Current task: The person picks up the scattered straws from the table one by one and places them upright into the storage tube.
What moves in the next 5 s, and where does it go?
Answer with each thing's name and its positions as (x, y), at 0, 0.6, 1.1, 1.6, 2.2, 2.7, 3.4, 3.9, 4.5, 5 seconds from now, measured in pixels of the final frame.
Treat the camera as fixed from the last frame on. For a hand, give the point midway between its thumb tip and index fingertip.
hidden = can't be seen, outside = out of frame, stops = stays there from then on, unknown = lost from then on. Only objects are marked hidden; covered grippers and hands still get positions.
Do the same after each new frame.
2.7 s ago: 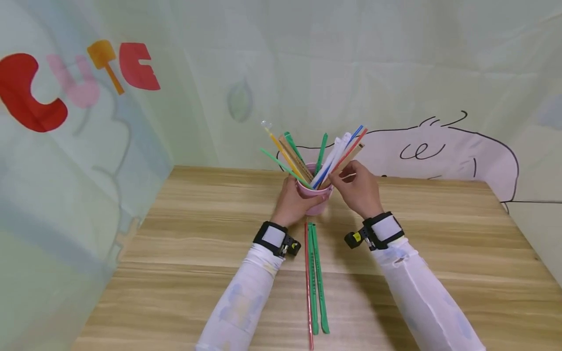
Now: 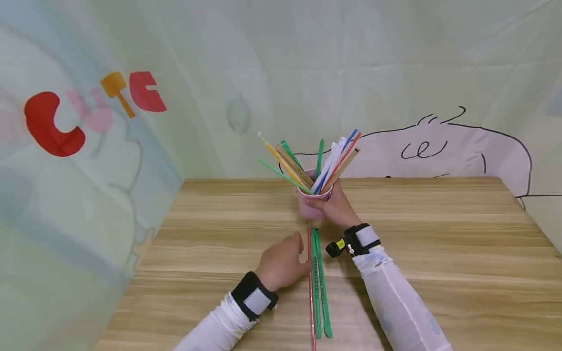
red straw: (312, 291) (294, 290) (279, 245) (246, 165) (282, 173) (293, 171) stops
left hand: (296, 255) (287, 258) (267, 220) (230, 161) (267, 166) (279, 170) (282, 185) (308, 185) (308, 184) (304, 185)
right hand: (299, 185) (300, 186) (299, 185) (301, 185) (302, 185) (302, 184) (302, 186) (305, 188) (306, 189) (320, 215)

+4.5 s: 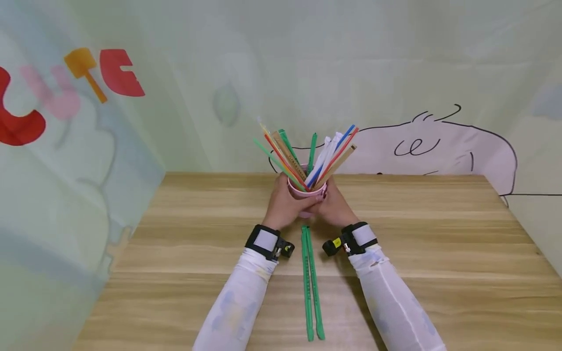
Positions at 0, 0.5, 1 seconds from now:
right hand: (298, 186) (312, 214) (303, 270)

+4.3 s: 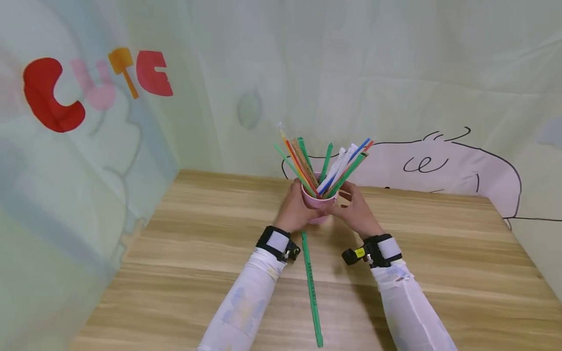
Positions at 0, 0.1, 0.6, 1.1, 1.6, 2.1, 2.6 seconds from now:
green wrapped straw: (312, 289) (312, 289) (312, 289) (313, 288) (294, 284) (279, 209) (291, 167)
left hand: (306, 193) (305, 193) (303, 194) (298, 237) (291, 247) (265, 189) (272, 160)
right hand: (319, 192) (313, 191) (306, 188) stops

